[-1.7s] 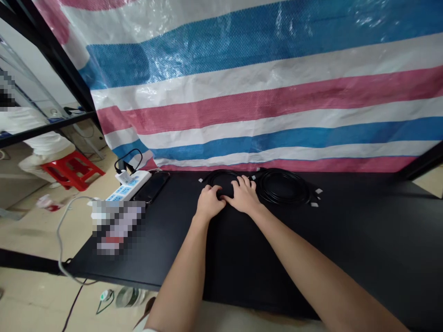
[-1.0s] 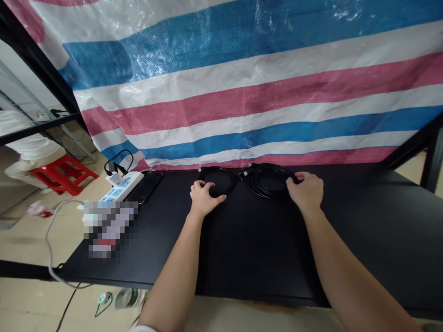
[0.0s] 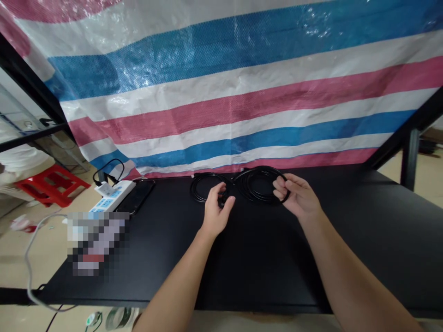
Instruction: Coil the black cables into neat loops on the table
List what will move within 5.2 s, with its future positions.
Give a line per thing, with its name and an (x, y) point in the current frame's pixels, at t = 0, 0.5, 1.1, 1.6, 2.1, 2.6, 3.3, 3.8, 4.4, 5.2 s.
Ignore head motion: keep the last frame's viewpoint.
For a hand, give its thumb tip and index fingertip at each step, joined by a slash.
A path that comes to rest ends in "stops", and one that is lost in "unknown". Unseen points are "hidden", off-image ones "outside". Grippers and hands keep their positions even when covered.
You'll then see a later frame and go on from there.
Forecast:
black cable: (259, 183) (237, 180) (223, 183) (227, 185) (230, 185) (229, 184) (234, 181) (245, 199) (234, 201) (224, 201)
left hand: (232, 197)/(226, 186) (177, 182)/(179, 190) (169, 185)/(171, 192) (166, 185)/(167, 192) (169, 184)/(173, 189) (186, 182)/(187, 185) (202, 180)/(202, 190) (224, 189)/(218, 199) (223, 198)/(216, 201) (209, 190)/(202, 201)
right hand: (280, 183)/(282, 180) (286, 184)/(284, 176) (278, 185)/(276, 181) (298, 173)/(307, 176) (295, 171)/(293, 175) (259, 188)/(260, 185) (250, 185)/(264, 193) (261, 191)/(264, 197) (241, 192)/(250, 203) (236, 198)/(238, 199)

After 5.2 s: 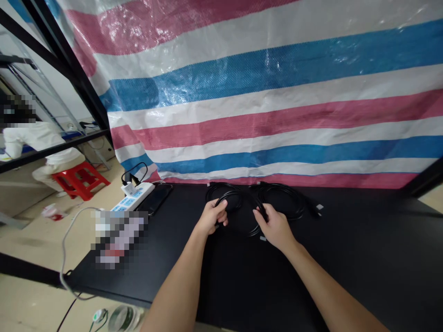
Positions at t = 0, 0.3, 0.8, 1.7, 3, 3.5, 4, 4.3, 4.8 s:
black cable: (242, 212) (241, 210) (239, 207) (222, 197) (227, 196) stops
black cable: (282, 202) (282, 202) (282, 202) (282, 202) (282, 200) (288, 197) (284, 198) (266, 196) (251, 193)
left hand: (229, 200)/(220, 209) (229, 206)/(225, 200) (228, 203)/(220, 191) (213, 203)/(208, 193) (228, 210)/(233, 205) (227, 203)/(227, 194) (245, 203)/(244, 203) (204, 185)/(209, 201) (190, 187)/(194, 198)
right hand: (254, 210)/(256, 212) (255, 208)/(256, 214) (254, 199)/(256, 212) (234, 189)/(236, 190) (297, 199)/(300, 199) (304, 194)/(306, 194) (314, 196)/(305, 197) (321, 199)/(319, 196) (317, 205)/(315, 199)

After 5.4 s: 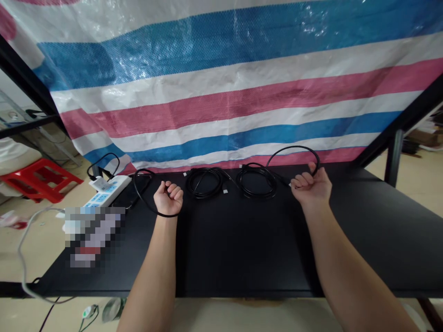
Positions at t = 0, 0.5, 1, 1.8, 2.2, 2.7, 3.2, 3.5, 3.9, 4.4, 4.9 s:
black cable: (230, 177) (228, 176) (226, 176) (225, 174) (233, 177) (230, 190) (239, 183) (243, 188) (238, 187) (232, 186) (230, 193)
left hand: (164, 182)/(165, 187) (164, 180)/(166, 185) (164, 178)/(166, 185) (189, 174)/(191, 185) (201, 180)/(198, 191) (202, 179)/(203, 189) (213, 188)/(212, 195) (230, 192)/(225, 209) (236, 192)/(234, 197) (203, 178)/(215, 188) (221, 189)/(213, 181)
right hand: (312, 165)/(310, 166) (277, 172)/(291, 170) (274, 174)/(285, 174) (242, 184)/(257, 184) (277, 164)/(270, 186) (250, 187)/(250, 194) (248, 182)/(259, 191) (260, 182)/(270, 192) (252, 179)/(260, 193) (236, 185)/(243, 191) (240, 190)/(244, 194)

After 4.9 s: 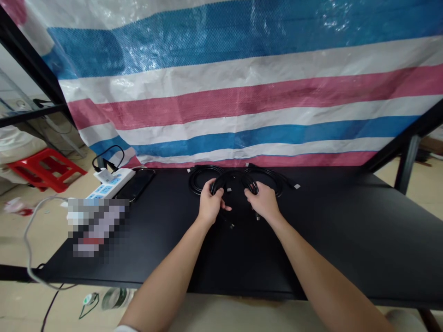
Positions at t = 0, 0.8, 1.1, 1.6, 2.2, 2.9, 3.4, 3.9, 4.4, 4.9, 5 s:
black cable: (234, 191) (234, 197) (226, 196) (208, 178) (206, 181) (206, 179) (209, 178) stops
left hand: (226, 186)/(218, 179) (227, 184)/(215, 190) (218, 185)/(201, 189) (197, 180)/(190, 175) (201, 188)/(197, 181) (212, 199)/(215, 196) (215, 197)/(218, 189) (216, 196)/(223, 190) (214, 193)/(217, 194) (216, 193)/(218, 183) (216, 190)/(217, 182)
right hand: (244, 189)/(249, 193) (239, 183)/(251, 193) (236, 189)/(241, 195) (222, 172)/(221, 179) (216, 174)/(221, 169) (221, 173)/(218, 172) (254, 174)/(251, 173) (279, 181)/(278, 181) (273, 181)/(273, 181) stops

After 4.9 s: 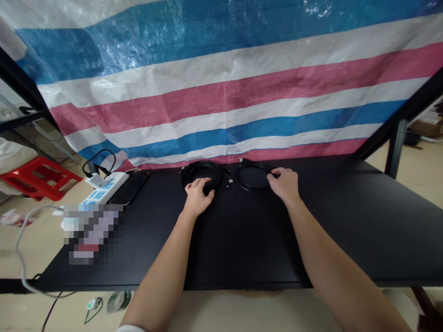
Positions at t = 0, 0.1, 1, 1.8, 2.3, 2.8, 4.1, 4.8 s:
black cable: (254, 175) (255, 175) (262, 175) (259, 181) (242, 193) (240, 167) (230, 175) (235, 173)
left hand: (211, 191)/(212, 181) (210, 187)/(211, 180) (179, 179)/(176, 175) (208, 175)/(207, 189) (188, 168)/(191, 190) (140, 175)/(153, 183) (155, 169)/(162, 185) (192, 171)/(192, 183)
right hand: (267, 175)/(267, 174) (267, 174)/(269, 172) (279, 164)/(282, 165) (307, 155)/(302, 158) (264, 180)/(262, 180) unknown

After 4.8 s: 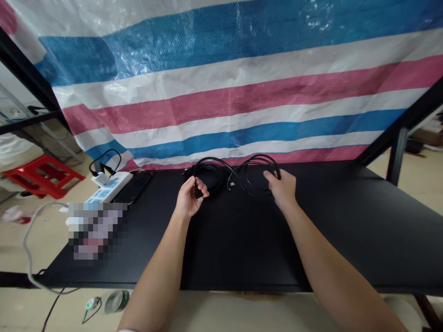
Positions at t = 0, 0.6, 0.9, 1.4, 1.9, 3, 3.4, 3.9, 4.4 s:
black cable: (238, 175) (235, 190) (238, 190) (230, 193) (217, 186) (201, 180) (202, 181) (208, 180) (256, 176)
left hand: (197, 172)/(196, 184) (216, 178)/(210, 188) (225, 191)/(218, 184) (220, 190)/(216, 198) (205, 176)/(196, 184) (185, 182)/(186, 177) (177, 186)/(174, 181) (173, 186)/(170, 183) (176, 186)/(174, 183)
right hand: (260, 170)/(273, 179) (251, 182)/(253, 188) (246, 179)/(254, 190) (238, 187)/(247, 196) (231, 181)/(233, 186) (204, 181)/(208, 181) (197, 196)/(199, 190) (206, 194)/(211, 192) (258, 188)/(255, 188)

